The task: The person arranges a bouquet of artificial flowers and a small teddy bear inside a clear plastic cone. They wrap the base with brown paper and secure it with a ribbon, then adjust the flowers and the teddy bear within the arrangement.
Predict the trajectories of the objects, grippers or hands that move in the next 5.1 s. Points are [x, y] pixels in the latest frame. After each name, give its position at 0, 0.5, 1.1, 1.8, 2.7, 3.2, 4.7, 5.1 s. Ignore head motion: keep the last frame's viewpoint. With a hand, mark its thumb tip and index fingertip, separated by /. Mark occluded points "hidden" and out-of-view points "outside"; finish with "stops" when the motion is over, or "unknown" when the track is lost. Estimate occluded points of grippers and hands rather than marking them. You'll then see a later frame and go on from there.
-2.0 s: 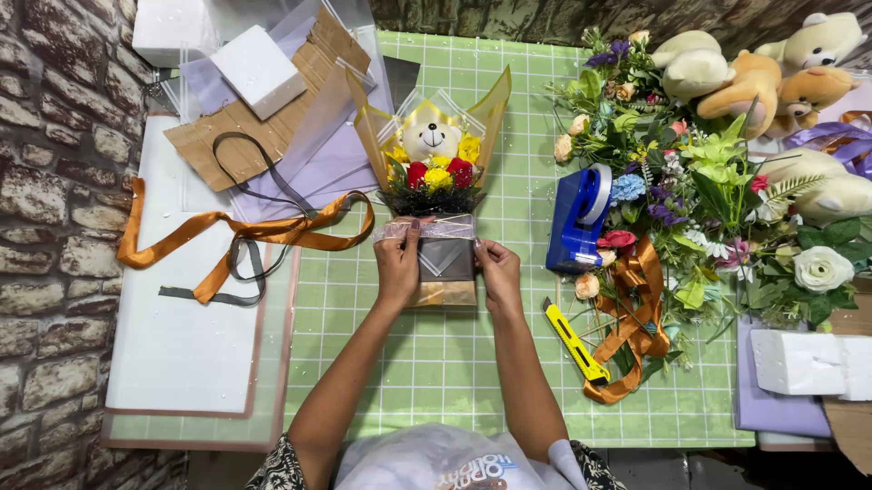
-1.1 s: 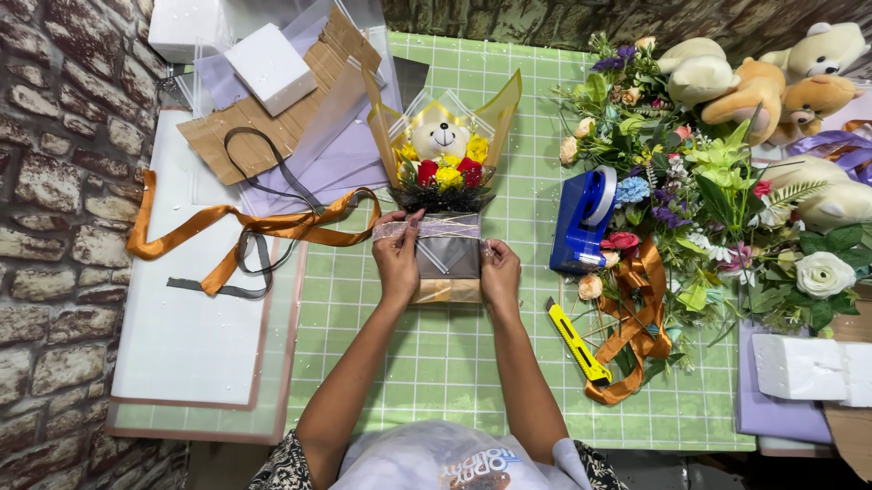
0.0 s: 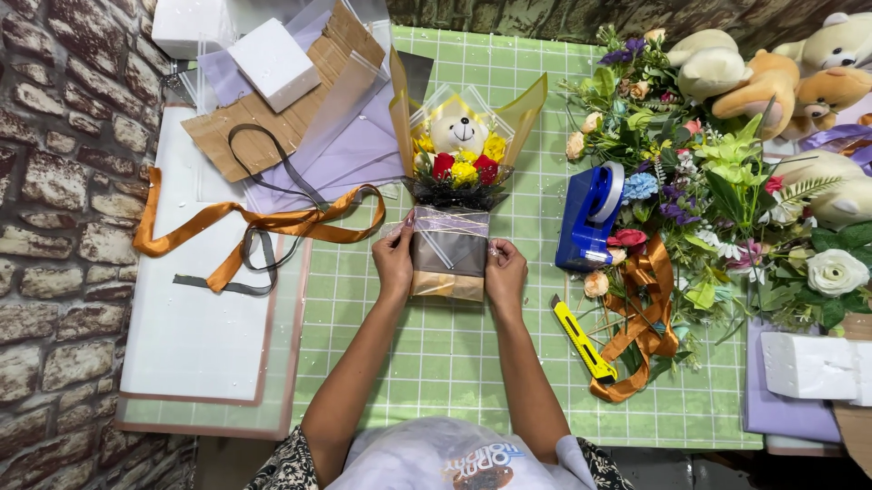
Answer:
wrapped teddy bear flower bouquet: [455, 191] [455, 190] [456, 189] [471, 186] [461, 185] [444, 181] [436, 182] [435, 193]
lilac lace ribbon: [451, 222] [450, 221] [452, 221] [466, 210] [460, 214] [444, 212] [435, 205] [437, 219]
left hand: [411, 220]/[412, 216] [414, 225]/[415, 226] [415, 223]/[415, 225] [432, 231]/[436, 233] [427, 200]/[433, 230] [437, 215]/[433, 223] [403, 215]/[421, 219] [418, 223]/[429, 235]
right hand: [491, 245]/[485, 246] [485, 247]/[484, 242] [491, 252]/[487, 235] [496, 261]/[500, 242] [485, 260]/[498, 235] [504, 243]/[501, 218] [478, 255]/[468, 239] [493, 246]/[470, 239]

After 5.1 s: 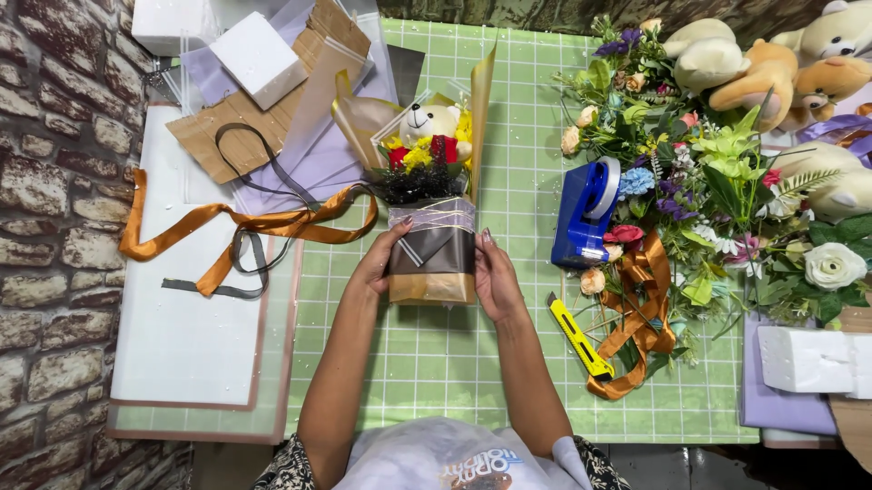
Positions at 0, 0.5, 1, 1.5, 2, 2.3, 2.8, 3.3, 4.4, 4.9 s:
wrapped teddy bear flower bouquet: [429, 188] [439, 186] [443, 166] [435, 128] [405, 169] [405, 167] [405, 171] [404, 172] [402, 171] [409, 177]
lilac lace ribbon: [432, 215] [443, 220] [454, 205] [471, 183] [461, 191] [461, 196] [459, 198] stops
left hand: [412, 219]/[424, 231] [430, 223]/[429, 229] [420, 201]/[427, 200] [426, 212]/[422, 194] [450, 219]/[446, 225] [447, 222]/[445, 230] [449, 212]/[446, 223] [452, 220]/[445, 230] stops
right hand: [489, 241]/[465, 235] [461, 236]/[473, 216] [467, 216]/[492, 191] [456, 208]/[492, 159] [441, 235]/[447, 207] [442, 252]/[470, 213] [450, 234]/[461, 215] [457, 222]/[459, 211] [466, 248]/[467, 240] [576, 254]/[570, 251]

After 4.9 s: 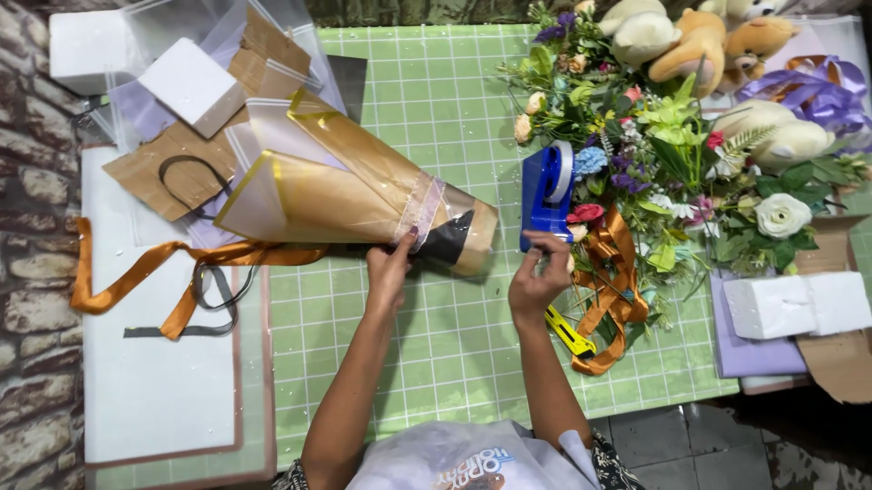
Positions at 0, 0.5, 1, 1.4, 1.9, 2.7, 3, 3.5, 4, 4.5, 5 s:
right hand: [539, 245]/[532, 244] [557, 225]/[554, 225] [563, 245]/[557, 251] [554, 261]/[551, 266] [562, 265]/[557, 271] [425, 219]/[420, 224] [422, 220]/[417, 172] [420, 216]/[423, 166] [423, 219]/[422, 174] stops

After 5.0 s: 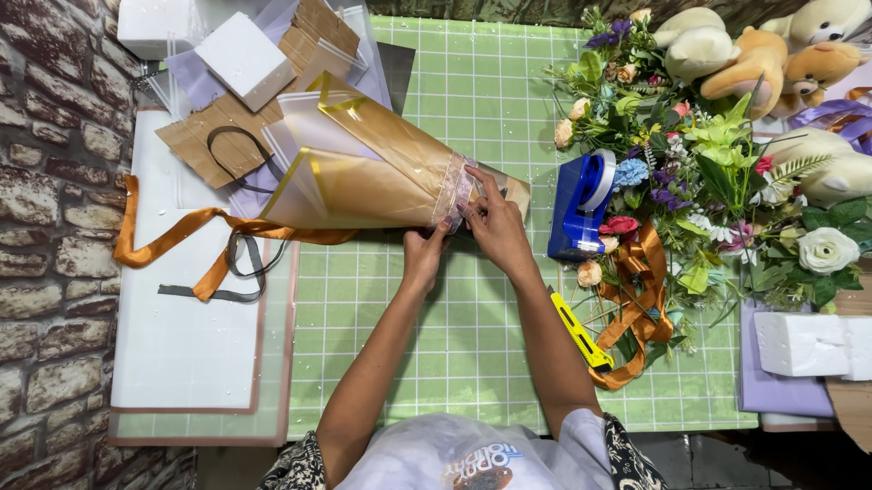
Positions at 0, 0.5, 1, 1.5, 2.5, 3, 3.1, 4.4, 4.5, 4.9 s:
wrapped teddy bear flower bouquet: [396, 173] [397, 172] [397, 172] [396, 173] [397, 173] [387, 159] [386, 142] [447, 196] stops
lilac lace ribbon: [455, 189] [455, 189] [454, 190] [456, 188] [456, 189] [454, 179] [462, 185] [442, 233] stops
left hand: [454, 220]/[444, 217] [453, 219]/[443, 218] [456, 215]/[446, 218] [453, 199]/[447, 218] [451, 200]/[439, 218] [445, 221]/[429, 221] [448, 226]/[434, 211] [438, 263]/[418, 225] [441, 266]/[429, 230] [441, 272]/[410, 234]
right hand: [461, 208]/[464, 171] [460, 209]/[463, 172] [455, 211]/[461, 172] [453, 209]/[471, 172] [465, 244]/[483, 180] [455, 219]/[460, 183] [447, 222]/[469, 178] [446, 270]/[463, 231] [445, 269]/[459, 232] [434, 277]/[446, 237]

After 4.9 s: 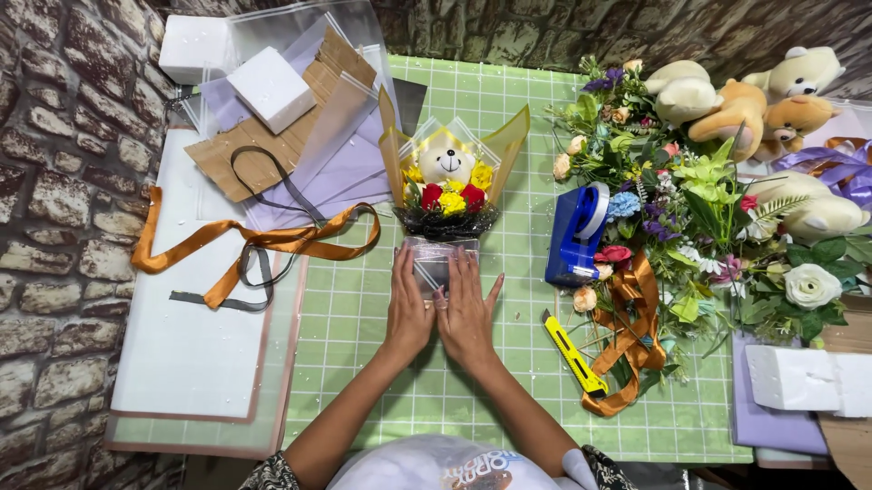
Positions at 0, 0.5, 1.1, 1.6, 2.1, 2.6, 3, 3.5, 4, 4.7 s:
wrapped teddy bear flower bouquet: [447, 218] [462, 204] [462, 187] stops
lilac lace ribbon: [440, 250] [454, 235] [456, 216] stops
left hand: [441, 289]/[414, 251] [438, 279]/[418, 238] [425, 281]/[427, 249] [420, 286]/[417, 246] [435, 286]/[439, 269] [425, 286]/[420, 286] [422, 282]/[417, 281] [414, 281]/[413, 282] [411, 280]/[409, 282] [418, 276]/[418, 283]
right hand: [434, 292]/[448, 255] [488, 281]/[492, 245] [470, 286]/[471, 253] [478, 282]/[480, 249] [465, 291]/[476, 263] [459, 285]/[452, 276] [451, 281]/[446, 277] stops

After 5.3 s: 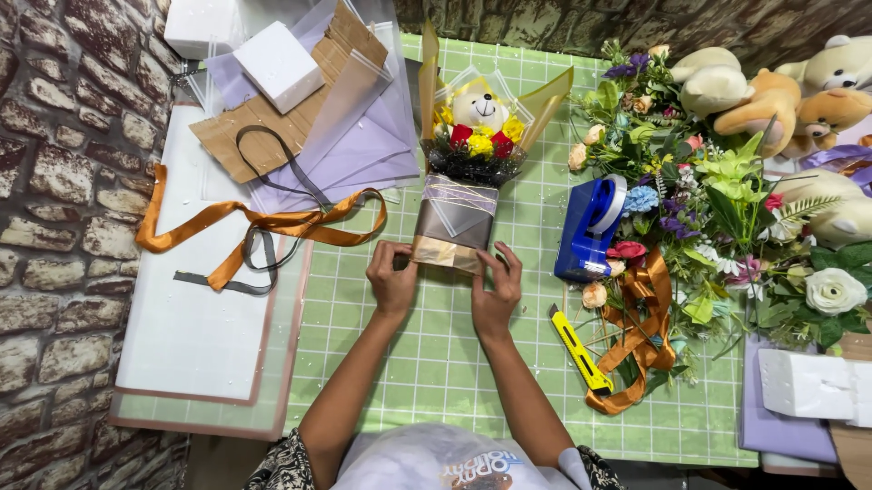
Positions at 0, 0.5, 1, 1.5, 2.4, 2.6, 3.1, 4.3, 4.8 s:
wrapped teddy bear flower bouquet: [470, 166] [472, 166] [469, 167] [475, 178] [465, 236] [461, 238] [432, 231] [424, 239] [424, 232]
lilac lace ribbon: [461, 195] [464, 195] [464, 195] [466, 208] [460, 268] [456, 268] [426, 262] hidden [389, 226]
left hand: [413, 249]/[407, 259] [432, 258]/[437, 264] [426, 251]/[429, 228] [426, 275]/[424, 236] [406, 254]/[391, 218] [409, 254]/[405, 216] [480, 288]/[410, 227] [415, 295]/[415, 203] [412, 272]/[388, 276]
right hand: [481, 264]/[481, 252] [488, 266]/[492, 256] [456, 272]/[451, 268] [520, 269]/[516, 244] [512, 260]/[524, 238] [509, 263]/[517, 239] [473, 283]/[484, 246] [481, 382]/[460, 323] [467, 206]/[441, 187]

